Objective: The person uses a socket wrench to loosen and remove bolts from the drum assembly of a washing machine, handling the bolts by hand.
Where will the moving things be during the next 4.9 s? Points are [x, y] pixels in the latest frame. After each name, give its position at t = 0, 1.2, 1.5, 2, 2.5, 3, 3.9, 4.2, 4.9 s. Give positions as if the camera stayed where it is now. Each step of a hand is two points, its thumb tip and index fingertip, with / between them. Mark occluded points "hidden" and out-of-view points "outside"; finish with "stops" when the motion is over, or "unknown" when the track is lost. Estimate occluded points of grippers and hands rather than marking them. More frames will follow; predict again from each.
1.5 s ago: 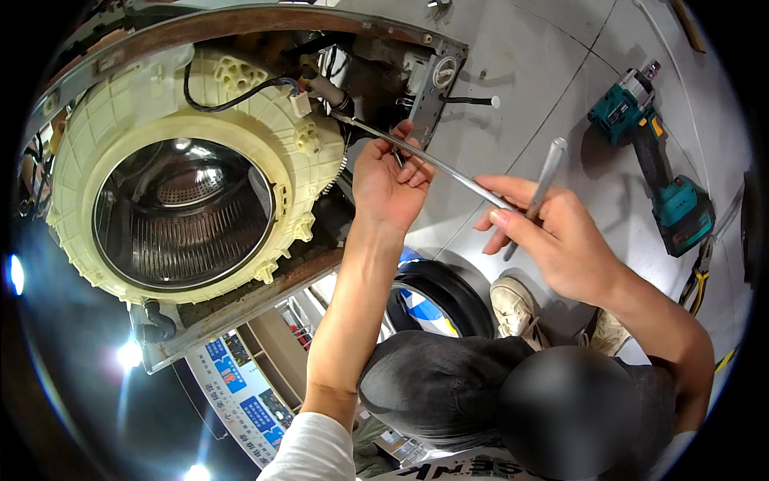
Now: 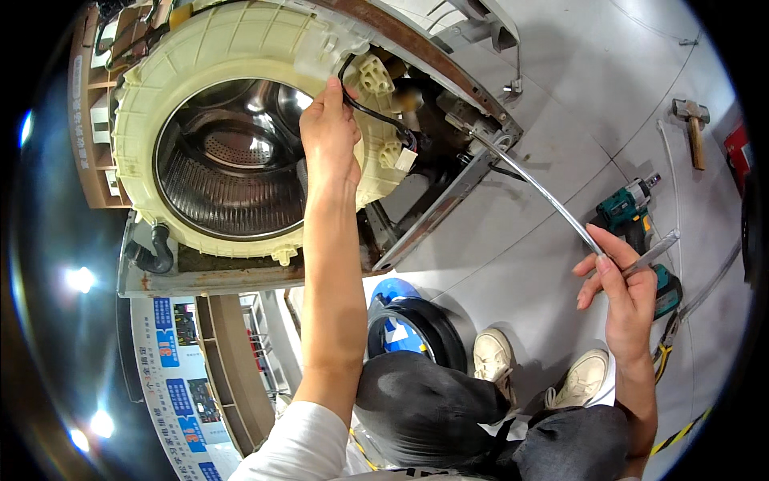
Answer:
T-handle socket wrench: [555, 202] [483, 158] [532, 200] [550, 250] [554, 254] [559, 258] [564, 263] [564, 266] [555, 273]
left hand: [334, 83]/[355, 96] [356, 73]/[369, 84] [418, 183]/[422, 187] [425, 163]/[421, 173] [424, 161]/[420, 166] [437, 166]/[431, 182] [436, 162]/[426, 165] [438, 161]/[425, 170] [432, 161]/[432, 191]
right hand: [606, 259]/[592, 230] [510, 175]/[498, 171] [567, 222]/[555, 210] [581, 278]/[573, 267] [585, 281]/[576, 269] [595, 285]/[589, 274] [598, 293]/[592, 285] [594, 298]/[592, 295] [580, 304]/[579, 311]

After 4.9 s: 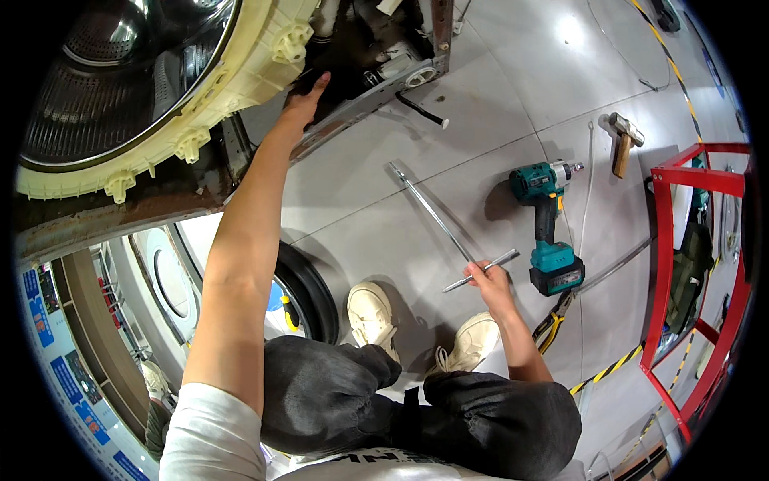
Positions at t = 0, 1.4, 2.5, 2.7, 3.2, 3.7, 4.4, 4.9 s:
left hand: [327, 74]/[313, 111] [342, 104]/[317, 118] [339, 90]/[314, 103] [342, 89]/[316, 95] [342, 92]/[314, 105] [333, 102]/[314, 107] [331, 82]/[312, 91] [320, 80]/[303, 96]

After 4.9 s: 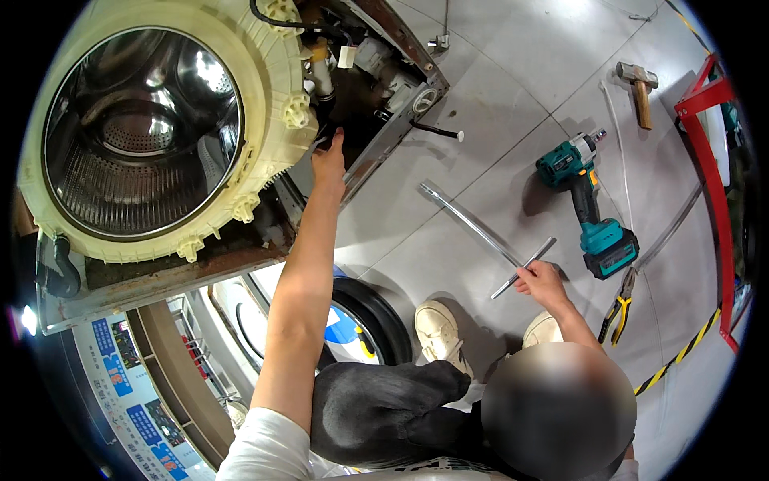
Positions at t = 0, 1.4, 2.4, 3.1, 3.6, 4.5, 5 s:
T-handle socket wrench: [481, 231] [480, 229] [482, 229] [483, 227] [473, 227] [491, 205] [270, 87]
left hand: [341, 130]/[335, 146] [348, 129]/[345, 143] [318, 6]/[311, 28] [366, 27]/[346, 27] [350, 114]/[362, 107] [356, 121]/[372, 137] [94, 202]/[109, 218]
right hand: [521, 270]/[522, 278] [520, 270]/[521, 279] [520, 267]/[520, 275] [522, 265]/[524, 272] [524, 268]/[523, 274] [539, 203]/[534, 203] unknown

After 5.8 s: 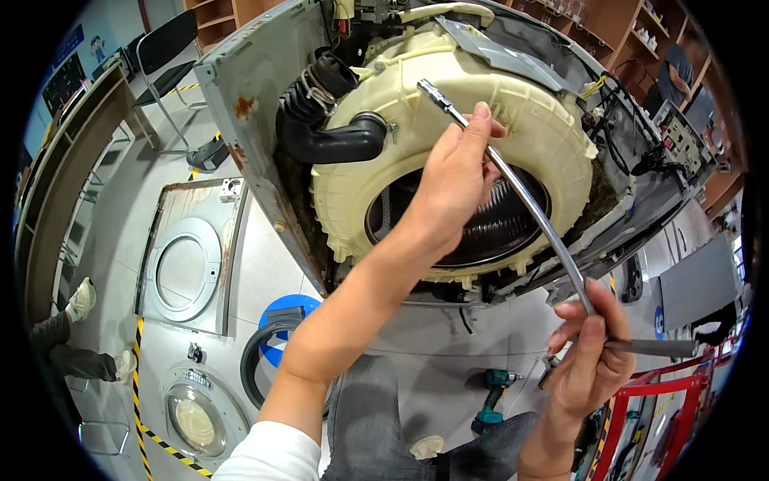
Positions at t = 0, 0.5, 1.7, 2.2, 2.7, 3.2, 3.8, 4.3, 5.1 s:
T-handle socket wrench: [535, 210] [415, 156] [382, 146] [372, 144] [378, 169] [377, 157] [360, 162] [378, 170] [365, 159]
left hand: [482, 110]/[503, 139] [405, 86]/[432, 117] [385, 105]/[392, 146] [381, 116]/[393, 150] [384, 110]/[389, 142] [389, 107]/[390, 134] [377, 100]/[382, 127] stops
right hand: [594, 317]/[596, 283] [430, 233]/[430, 183] [379, 220]/[403, 181] [393, 242]/[387, 219] [327, 264]/[422, 193] [372, 257]/[372, 220] [348, 259]/[353, 205] [346, 274]/[432, 212] [333, 260]/[364, 203]

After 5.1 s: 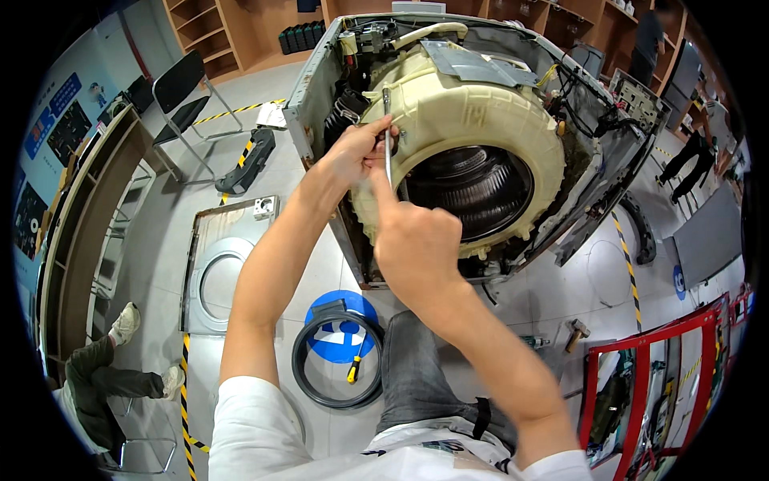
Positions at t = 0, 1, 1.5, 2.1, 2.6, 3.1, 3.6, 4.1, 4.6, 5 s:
T-handle socket wrench: [388, 156] [387, 156] [385, 145] [397, 149] [395, 151] [330, 153] [360, 137] [363, 142] [365, 146] [357, 132]
left hand: [390, 114]/[395, 132] [392, 109]/[398, 127] [396, 106]/[394, 126] [396, 107]/[396, 126] [397, 107]/[398, 125] [359, 104]/[363, 113] [353, 130]/[357, 106] [353, 95]/[361, 103] [356, 97]/[362, 109] [361, 106]/[367, 119]
right hand: [378, 218]/[393, 181] [389, 187]/[381, 186] [386, 230]/[390, 194] [406, 178]/[374, 190] [403, 204]/[415, 174] [397, 178]/[337, 189] [358, 223]/[373, 185] unknown

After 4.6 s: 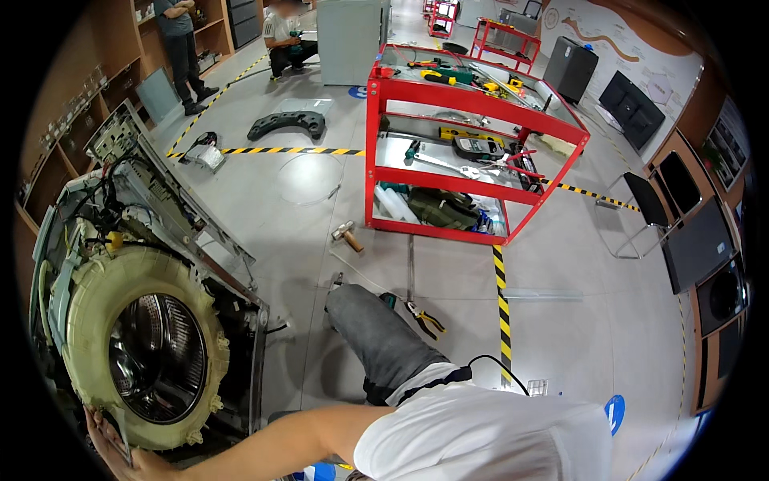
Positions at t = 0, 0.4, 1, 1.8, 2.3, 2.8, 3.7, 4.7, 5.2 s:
T-handle socket wrench: [114, 433] [105, 435] [129, 462] [118, 447] [118, 425] [114, 411] [91, 359] [97, 356] [112, 406]
left hand: [84, 407]/[92, 409] [90, 411]/[98, 413] [81, 406]/[89, 409] [85, 410]/[94, 417] [88, 397]/[99, 397] [85, 374]/[94, 381] [76, 350]/[75, 345] [80, 339]/[86, 333] [80, 385]/[92, 378]
right hand: outside/[137, 478] [137, 468]/[116, 442] outside/[163, 474] [145, 467]/[137, 459] [143, 458]/[136, 433] [124, 438]/[106, 423] [99, 400]/[101, 401] [114, 413]/[102, 402] [137, 438]/[121, 426]

